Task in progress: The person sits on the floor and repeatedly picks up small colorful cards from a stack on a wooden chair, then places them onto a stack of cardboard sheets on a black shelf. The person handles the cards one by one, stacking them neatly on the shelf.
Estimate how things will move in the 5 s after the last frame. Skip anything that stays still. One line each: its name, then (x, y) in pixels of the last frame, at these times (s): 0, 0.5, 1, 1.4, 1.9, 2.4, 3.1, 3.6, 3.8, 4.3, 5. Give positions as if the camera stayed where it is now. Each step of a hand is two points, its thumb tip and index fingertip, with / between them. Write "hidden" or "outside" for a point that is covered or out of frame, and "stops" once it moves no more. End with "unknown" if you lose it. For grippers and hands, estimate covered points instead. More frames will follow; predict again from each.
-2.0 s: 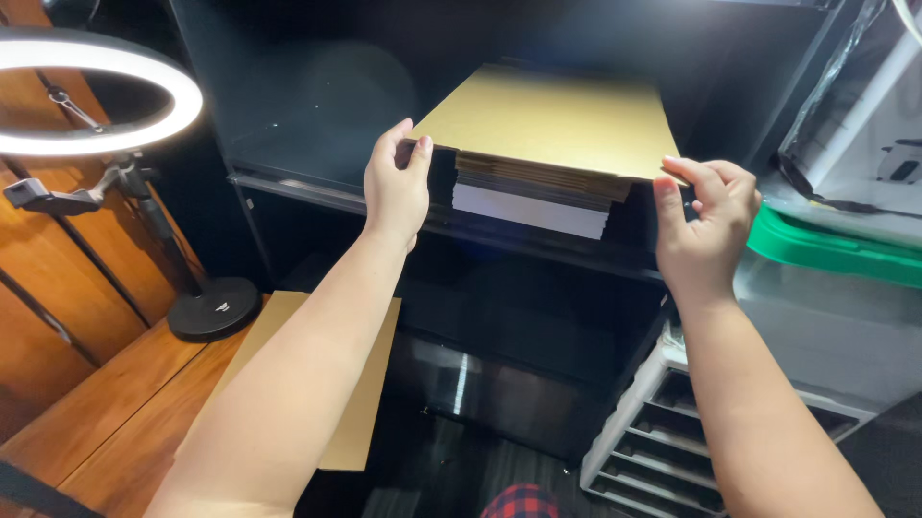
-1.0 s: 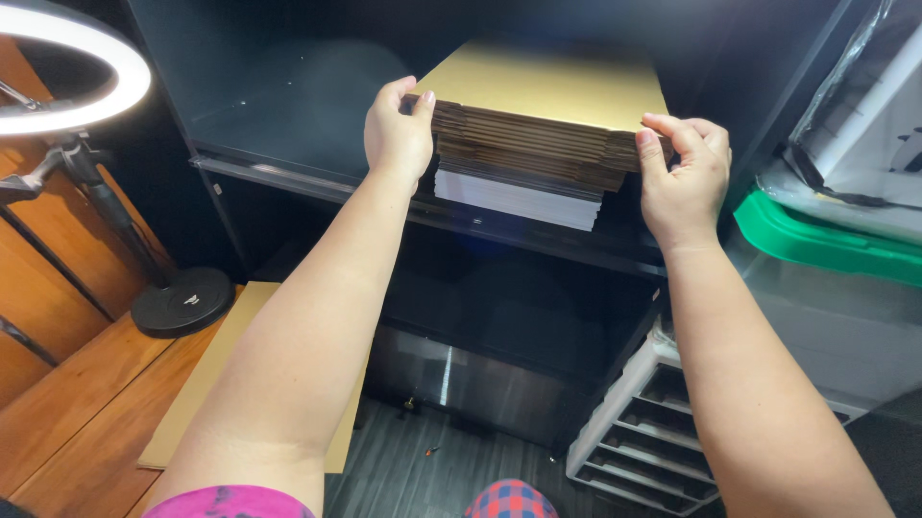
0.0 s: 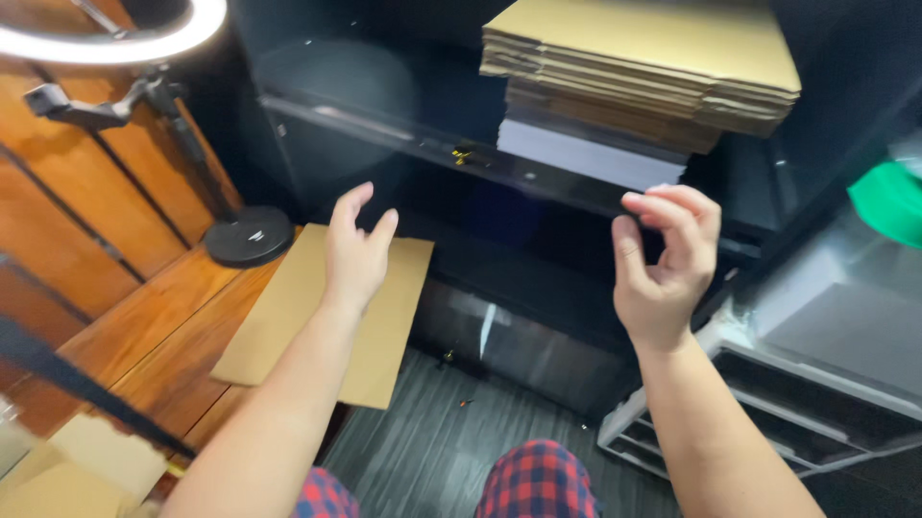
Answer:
flat brown cardboard sheet: (320, 317) (320, 317) (316, 307) (300, 312) (294, 317) (302, 319) (325, 327) (312, 324) (283, 326) (236, 212) (562, 44)
left hand: (394, 212)/(370, 187) (324, 360)/(312, 348) (330, 378)/(318, 362) (329, 381)/(318, 363) (328, 383)/(316, 367) (314, 377)/(299, 363) (280, 381)/(254, 372) (294, 421)/(263, 404) (275, 459)/(242, 434) (248, 384)/(218, 358) (416, 121)/(390, 82)
right hand: (621, 212)/(632, 196) (462, 304)/(461, 296) (396, 378)/(420, 351) (375, 384)/(393, 365) (373, 387)/(387, 370) (375, 389)/(388, 372) (401, 397)/(427, 362) (427, 374)/(432, 326) (423, 377)/(427, 319) (485, 274)/(487, 197) (718, 160)/(723, 106)

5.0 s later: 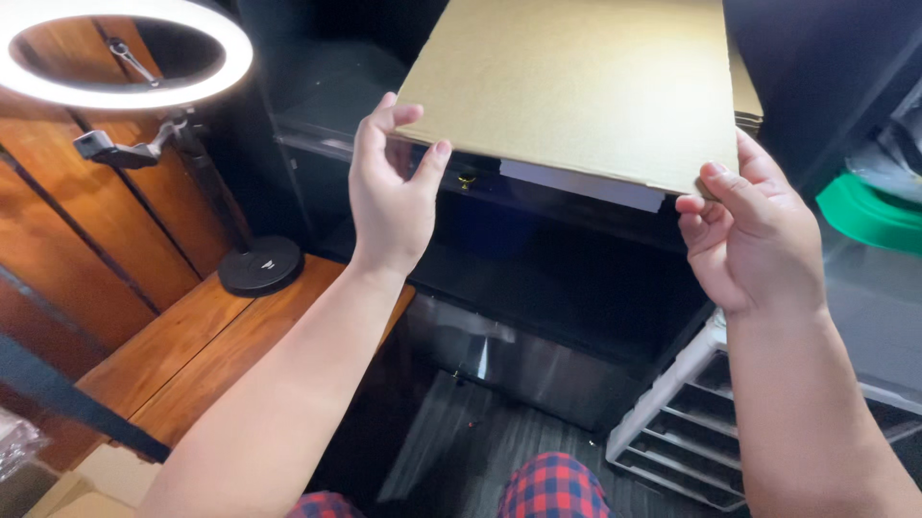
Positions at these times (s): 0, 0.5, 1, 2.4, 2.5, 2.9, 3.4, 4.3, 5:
flat brown cardboard sheet: (579, 79) (627, 74) (633, 71) (637, 56) (642, 76) (642, 76) hidden hidden hidden
left hand: (441, 146)/(419, 114) (503, 104)/(485, 79) (480, 90)/(473, 66) (500, 85)/(476, 64) (494, 128)/(473, 99) (431, 347)/(428, 331) (404, 417)/(398, 417) outside outside
right hand: (702, 167)/(700, 123) (746, 135)/(767, 115) (743, 137)/(759, 116) (736, 126)/(765, 98) (718, 151)/(757, 118) (583, 281)/(590, 265) (486, 408)/(493, 426) (465, 383)/(463, 398) (227, 484)/(213, 480)

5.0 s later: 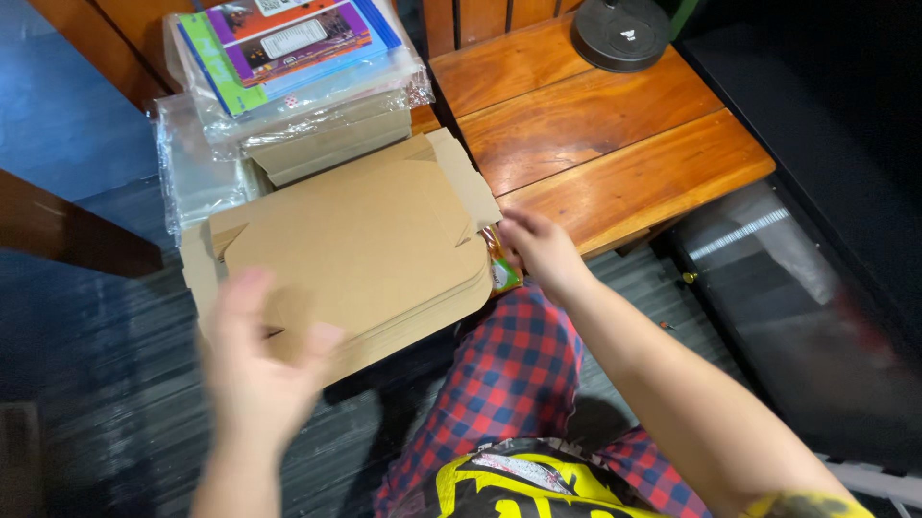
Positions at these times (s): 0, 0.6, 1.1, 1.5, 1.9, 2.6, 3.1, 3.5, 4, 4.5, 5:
stack of die-cut cardboard box blanks: (346, 252) (344, 260) (363, 245) (379, 213) (499, 207) (652, 179) (636, 182) (636, 187) (631, 161) (628, 156) (638, 154)
left hand: (331, 331)/(264, 279) (377, 354)/(371, 285) (331, 263)/(352, 239) (331, 113)/(314, 66) (429, 95)/(430, 63) (586, 78)/(572, 59) (560, 105)/(539, 95) (548, 149)/(507, 121) (548, 126)/(513, 97) (541, 129)/(516, 105) (524, 165)/(510, 124)
right hand: (505, 226)/(492, 213) (480, 208)/(479, 209) (472, 207)/(471, 203) (571, 191)/(545, 172) (607, 314)/(596, 278) (751, 250)/(775, 221) (739, 247)/(768, 218) (742, 243)/(772, 222) (733, 217)/(767, 196) (726, 212)/(757, 191) (748, 198)/(775, 178)

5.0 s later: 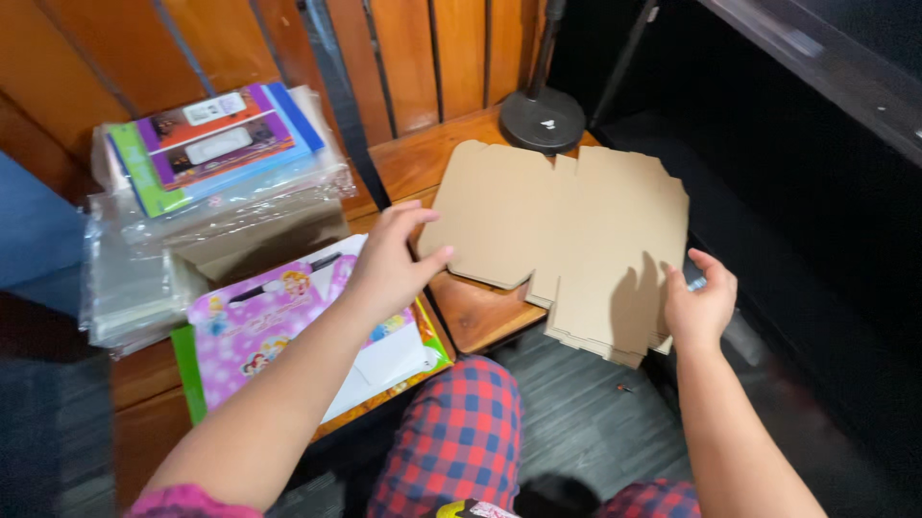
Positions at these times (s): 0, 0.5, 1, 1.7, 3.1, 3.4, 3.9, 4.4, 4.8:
purple and red card pack: (216, 134) (216, 134) (216, 134) (221, 143) (570, 225) stops
stack of blue, green and purple card packs: (212, 147) (212, 147) (212, 147) (226, 155) (568, 230) (558, 235) stops
left hand: (448, 254)/(435, 216) (151, 202)/(128, 187) (151, 210)/(132, 198) (156, 214)/(140, 203) (503, 251)/(499, 235) (526, 253)/(505, 229) (612, 398)/(617, 394) (626, 424)/(624, 413) (623, 436)/(618, 417)
right hand: (673, 270)/(693, 253) (475, 185)/(473, 169) (336, 158)/(330, 132) (319, 155)/(323, 145) (626, 269)/(633, 255) (649, 285)/(661, 268) (724, 415)/(727, 403) (680, 451)/(680, 441) (693, 471)/(698, 467)

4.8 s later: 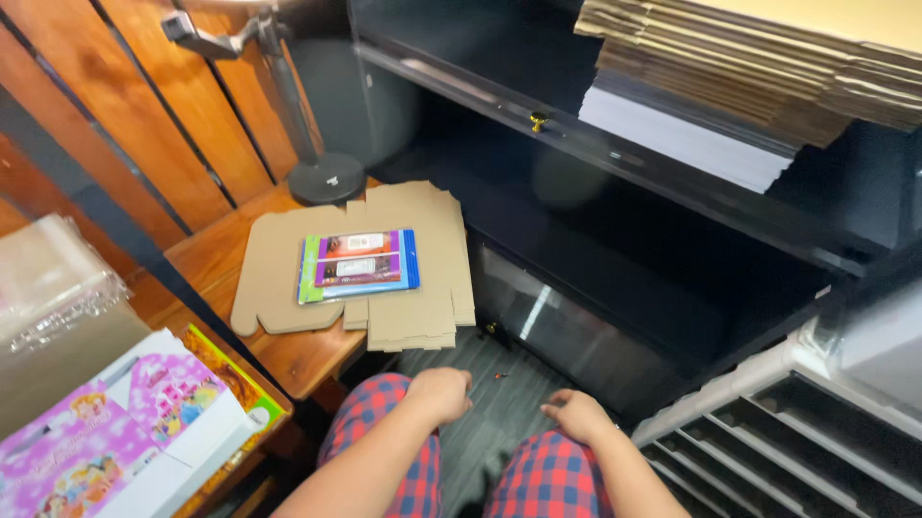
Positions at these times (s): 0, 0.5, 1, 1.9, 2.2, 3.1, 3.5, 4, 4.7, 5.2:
purple and red card pack: (360, 259) (360, 259) (360, 259) (363, 259) (362, 260) (360, 258) (360, 253) (404, 160) outside outside
left hand: (470, 403)/(465, 391) (435, 402)/(438, 390) (418, 386)/(423, 378) (330, 291)/(326, 271) (330, 296)/(329, 274) (324, 286)/(327, 283) (321, 271)/(322, 268) (347, 204)/(353, 199) outside outside
right hand: (541, 407)/(549, 402) (530, 396)/(539, 400) (526, 393)/(530, 382) (418, 286)/(418, 274) (395, 284)/(393, 263) (392, 278)/(393, 268) (392, 265)/(389, 256) (451, 190)/(447, 177) outside outside

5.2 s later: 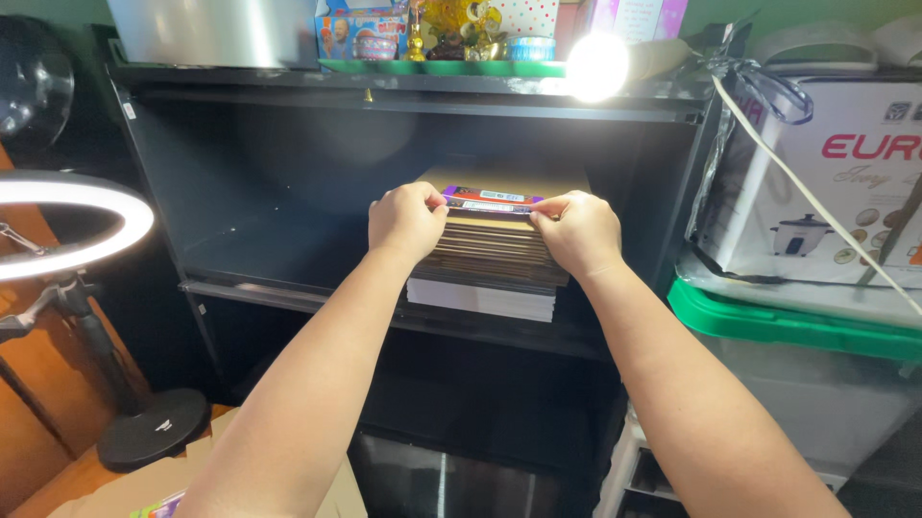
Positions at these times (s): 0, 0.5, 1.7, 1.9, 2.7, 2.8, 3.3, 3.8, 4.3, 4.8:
stack of blue, green and purple card packs: (156, 509) (156, 509) (156, 509) (156, 509) (204, 517) (205, 517) (208, 517) (205, 517) stops
left hand: (442, 207)/(444, 211) (438, 210)/(442, 212) (263, 471)/(261, 458) outside/(209, 517) outside outside outside outside outside outside
right hand: (534, 214)/(535, 208) (534, 218)/(532, 212) (363, 404)/(353, 404) (322, 447)/(316, 444) (278, 516)/(277, 486) outside/(275, 488) outside/(274, 502) outside/(271, 509) stops

